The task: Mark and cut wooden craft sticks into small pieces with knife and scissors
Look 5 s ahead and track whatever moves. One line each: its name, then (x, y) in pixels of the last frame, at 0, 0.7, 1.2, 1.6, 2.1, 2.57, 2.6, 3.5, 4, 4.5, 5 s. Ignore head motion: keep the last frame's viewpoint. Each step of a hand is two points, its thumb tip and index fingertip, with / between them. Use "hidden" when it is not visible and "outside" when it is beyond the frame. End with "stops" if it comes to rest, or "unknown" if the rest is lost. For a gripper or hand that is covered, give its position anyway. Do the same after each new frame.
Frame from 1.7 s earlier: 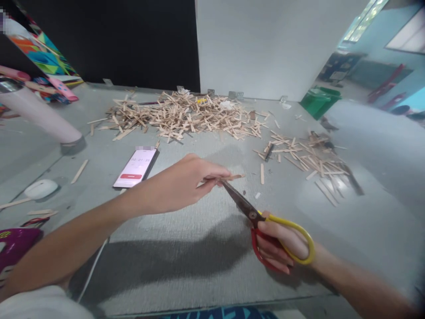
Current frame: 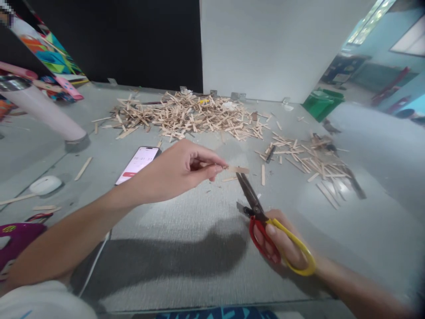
scissors with red and yellow handles: (261, 217) (258, 222) stops
wooden craft stick: (230, 168) (218, 170) (221, 176) (221, 174) (227, 168) stops
left hand: (222, 170)/(229, 174) (222, 173)/(224, 178) (227, 166)/(218, 184) (227, 168)/(217, 187) (238, 166)/(239, 184) (236, 167)/(234, 187) (236, 167)/(234, 187) (237, 163)/(235, 181) (237, 167)/(233, 185) (236, 162)/(233, 181) (234, 162)/(235, 179)
right hand: (262, 226)/(265, 248) (256, 239)/(269, 249) (258, 234)/(265, 254) (247, 233)/(267, 256) (246, 231)/(265, 251) (246, 228)/(264, 249) (246, 227)/(264, 249) (243, 228)/(262, 246) (244, 227)/(266, 244) (247, 231)/(263, 248) (250, 235)/(263, 249)

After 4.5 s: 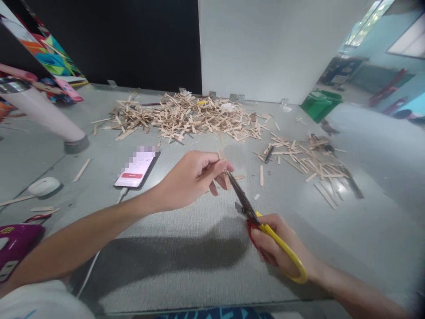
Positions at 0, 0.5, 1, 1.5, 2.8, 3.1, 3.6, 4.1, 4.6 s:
left hand: (233, 162)/(231, 182) (232, 163)/(233, 180) (233, 165)/(231, 186) (236, 169)/(233, 187) (235, 171)/(230, 189) (231, 173)/(224, 190) (232, 165)/(228, 185) (233, 167)/(228, 189) (235, 169)/(231, 189)
right hand: (244, 231)/(261, 248) (248, 235)/(261, 249) (247, 230)/(260, 245) (243, 228)/(262, 251) (241, 229)/(267, 252) (242, 226)/(266, 259) (243, 227)/(262, 255) (243, 229)/(261, 255) (242, 228)/(260, 252)

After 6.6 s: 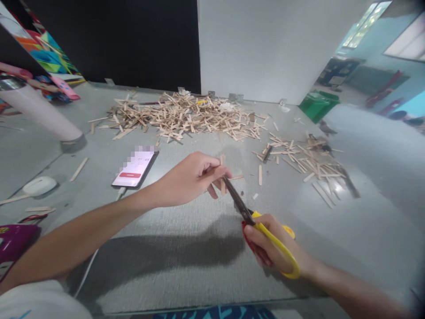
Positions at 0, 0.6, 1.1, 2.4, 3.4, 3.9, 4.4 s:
wooden craft stick: (222, 174) (221, 175) (220, 173) (216, 177) (206, 157) (219, 169) (217, 181)
left hand: (231, 169)/(231, 185) (229, 175)/(228, 188) (231, 168)/(230, 183) (226, 175)/(224, 191) (216, 150)/(213, 165) (228, 161)/(223, 184) (230, 178)/(230, 191)
right hand: (240, 227)/(260, 254) (248, 224)/(270, 262) (250, 225)/(260, 260) (237, 230)/(257, 246) (249, 218)/(259, 250) (250, 231)/(257, 255) (247, 230)/(262, 256)

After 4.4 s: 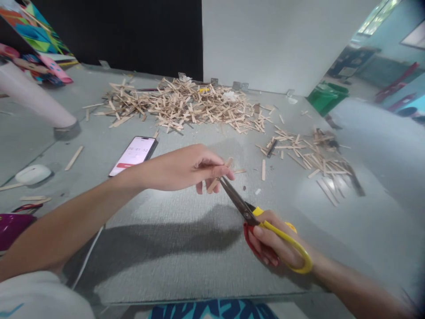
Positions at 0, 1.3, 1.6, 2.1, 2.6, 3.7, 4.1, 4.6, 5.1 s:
wooden craft stick: (220, 175) (217, 169) (223, 169) (229, 165) stops
left hand: (234, 172)/(233, 186) (234, 164)/(220, 188) (237, 163)/(230, 184) (242, 158)/(234, 181) (241, 158)/(234, 182) (240, 159)/(238, 181) (242, 160)/(244, 177) (240, 156)/(239, 176) (242, 158)/(239, 178)
right hand: (250, 227)/(263, 253) (256, 221)/(265, 253) (248, 223)/(263, 250) (247, 221)/(263, 252) (242, 224)/(259, 245) (243, 220)/(261, 244) (244, 221)/(264, 242) (242, 227)/(261, 242) (242, 222)/(259, 242)

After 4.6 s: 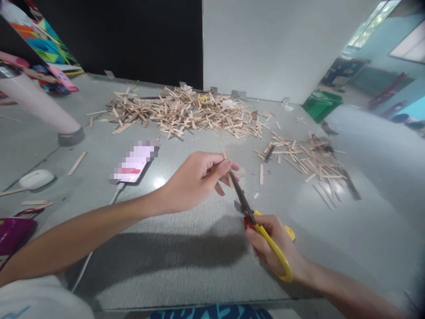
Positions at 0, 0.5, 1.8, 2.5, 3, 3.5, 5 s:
scissors with red and yellow handles: (254, 222) (255, 221) (252, 218) (252, 219) (254, 214) stops
wooden craft stick: (227, 167) (229, 169) (223, 171) (219, 176) (212, 161) (219, 163) (220, 153)
left hand: (238, 161)/(237, 181) (240, 163)/(238, 182) (236, 166)/(231, 181) (229, 173)/(228, 186) (222, 156)/(211, 173) (228, 154)/(227, 171) (226, 145)/(228, 162)
right hand: (240, 231)/(259, 245) (241, 226)/(257, 246) (248, 217)/(257, 249) (245, 219)/(267, 251) (251, 212)/(258, 245) (255, 211)/(251, 242) (248, 216)/(249, 243)

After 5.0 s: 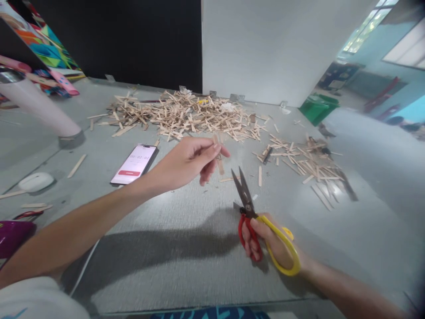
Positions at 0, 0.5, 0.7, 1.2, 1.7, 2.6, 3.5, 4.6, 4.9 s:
scissors with red and yellow handles: (252, 215) (259, 221) (259, 221) (258, 221) (258, 226) (260, 228) (267, 220) (255, 228) (257, 223)
wooden craft stick: (218, 155) (235, 163) (234, 161) (227, 153) (233, 159) (242, 168) (231, 165) (215, 156) (220, 159)
left hand: (225, 148)/(227, 164) (234, 171)/(245, 156) (235, 171)/(241, 168) (225, 161)/(236, 166) (236, 170)/(241, 163) (239, 179)/(228, 185) (227, 163)/(227, 166) (231, 150)/(224, 158) (231, 172)/(232, 165)
right hand: (246, 217)/(248, 244) (256, 225)/(251, 247) (255, 227)/(250, 248) (252, 228)/(251, 248) (253, 236)/(253, 252) (256, 240)/(256, 255) (261, 225)/(260, 248) (241, 242)/(259, 250) (249, 231)/(256, 249)

